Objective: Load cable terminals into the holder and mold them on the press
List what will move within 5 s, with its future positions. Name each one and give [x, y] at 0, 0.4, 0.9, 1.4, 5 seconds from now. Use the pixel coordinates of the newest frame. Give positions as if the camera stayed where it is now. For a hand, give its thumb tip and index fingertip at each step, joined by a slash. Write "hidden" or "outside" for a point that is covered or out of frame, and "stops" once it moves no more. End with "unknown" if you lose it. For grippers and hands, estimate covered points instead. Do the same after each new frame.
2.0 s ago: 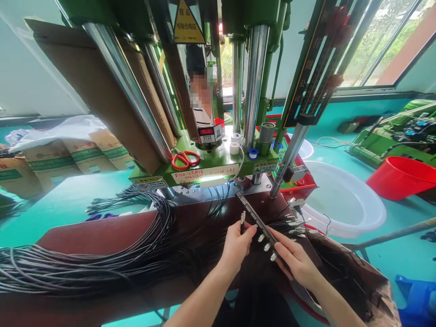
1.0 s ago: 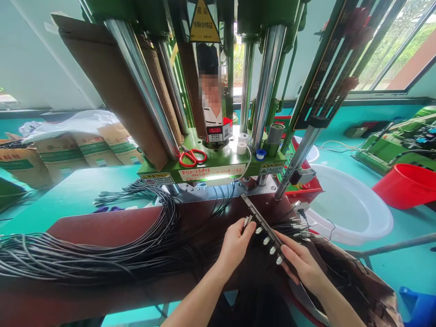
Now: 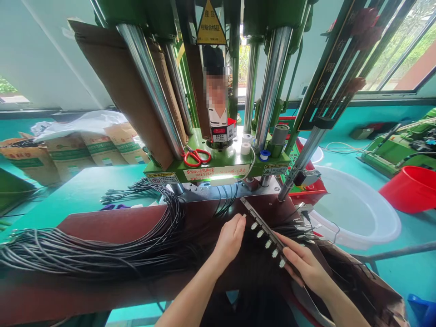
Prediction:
bunch of black cables with metal terminals: [259, 251] [255, 252] [252, 255] [260, 241] hidden
bunch of black cables with molded plugs: [225, 203] [225, 203] [225, 203] [225, 203] [222, 193]
left hand: [245, 217]/[243, 232] [247, 220]/[241, 233] [248, 217]/[243, 232] [224, 208]/[229, 216] [234, 186]/[243, 186]
right hand: [283, 246]/[271, 232] [279, 249]/[268, 234] [277, 251]/[267, 234] [286, 236]/[277, 225] [239, 158]/[236, 164]

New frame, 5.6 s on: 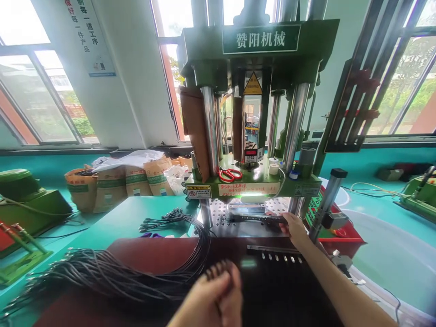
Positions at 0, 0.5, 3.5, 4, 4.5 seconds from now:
metal terminal holder bar: [259, 219] [266, 238] hidden hidden hidden
bunch of black cables with metal terminals: [281, 271] [281, 271] [252, 227] stops
bunch of black cables with molded plugs: [218, 272] hidden [185, 215] stops
right hand: [282, 212]/[279, 215] [291, 242]/[286, 239] [255, 207]/[257, 211] stops

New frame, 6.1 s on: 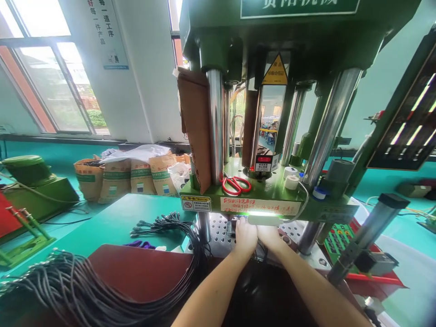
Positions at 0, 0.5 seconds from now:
left hand: [252, 222]/[255, 226] [257, 230]/[255, 222]
right hand: [249, 219]/[250, 217] [258, 228]/[257, 227]

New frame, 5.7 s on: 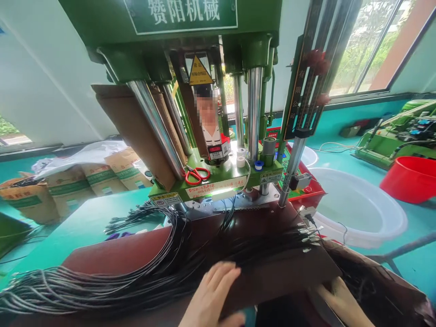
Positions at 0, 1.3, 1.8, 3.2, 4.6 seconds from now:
bunch of black cables with metal terminals: [272, 243] [249, 222] [269, 230] [306, 255] [245, 251]
right hand: [313, 276]/[308, 266] [280, 255]/[268, 224] [294, 217]/[285, 217] [310, 240]/[293, 246] [264, 223]/[257, 221]

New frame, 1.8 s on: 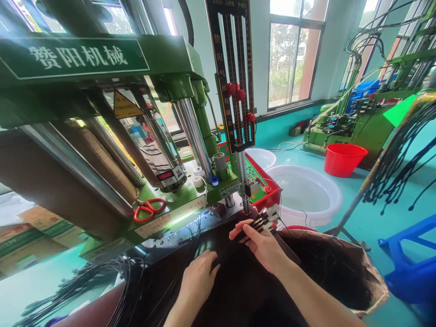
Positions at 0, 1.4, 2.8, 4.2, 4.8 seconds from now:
metal terminal holder bar: hidden hidden [221, 236] [241, 238] [234, 239]
bunch of black cables with metal terminals: [237, 242] [266, 256] [216, 275] [240, 268] [237, 271]
left hand: [212, 264]/[217, 263] [271, 288]/[270, 286] [214, 262]/[218, 273] [241, 252]/[241, 265] [232, 254]/[234, 265]
right hand: [245, 224]/[239, 227] [258, 243]/[245, 254] [231, 236]/[225, 236] [253, 250]/[248, 240] [249, 255]/[243, 246]

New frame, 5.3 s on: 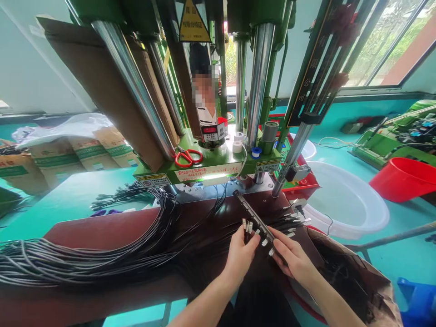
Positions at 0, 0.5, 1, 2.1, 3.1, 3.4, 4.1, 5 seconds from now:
metal terminal holder bar: [257, 220] [252, 223] [255, 224] [256, 226] [252, 229] [251, 229] [234, 197] [236, 198]
bunch of black cables with metal terminals: [253, 243] [250, 245] [250, 246] hidden [246, 250] [245, 250] [229, 215] [229, 216]
left hand: [262, 233]/[254, 236] [260, 232]/[253, 238] [252, 227]/[247, 235] unknown
right hand: [273, 237]/[263, 227] [268, 241]/[259, 229] [272, 238]/[262, 228] [274, 241]/[263, 230] [272, 245]/[261, 232] [270, 246]/[261, 232] [248, 196]/[244, 196] [284, 229]/[279, 228]

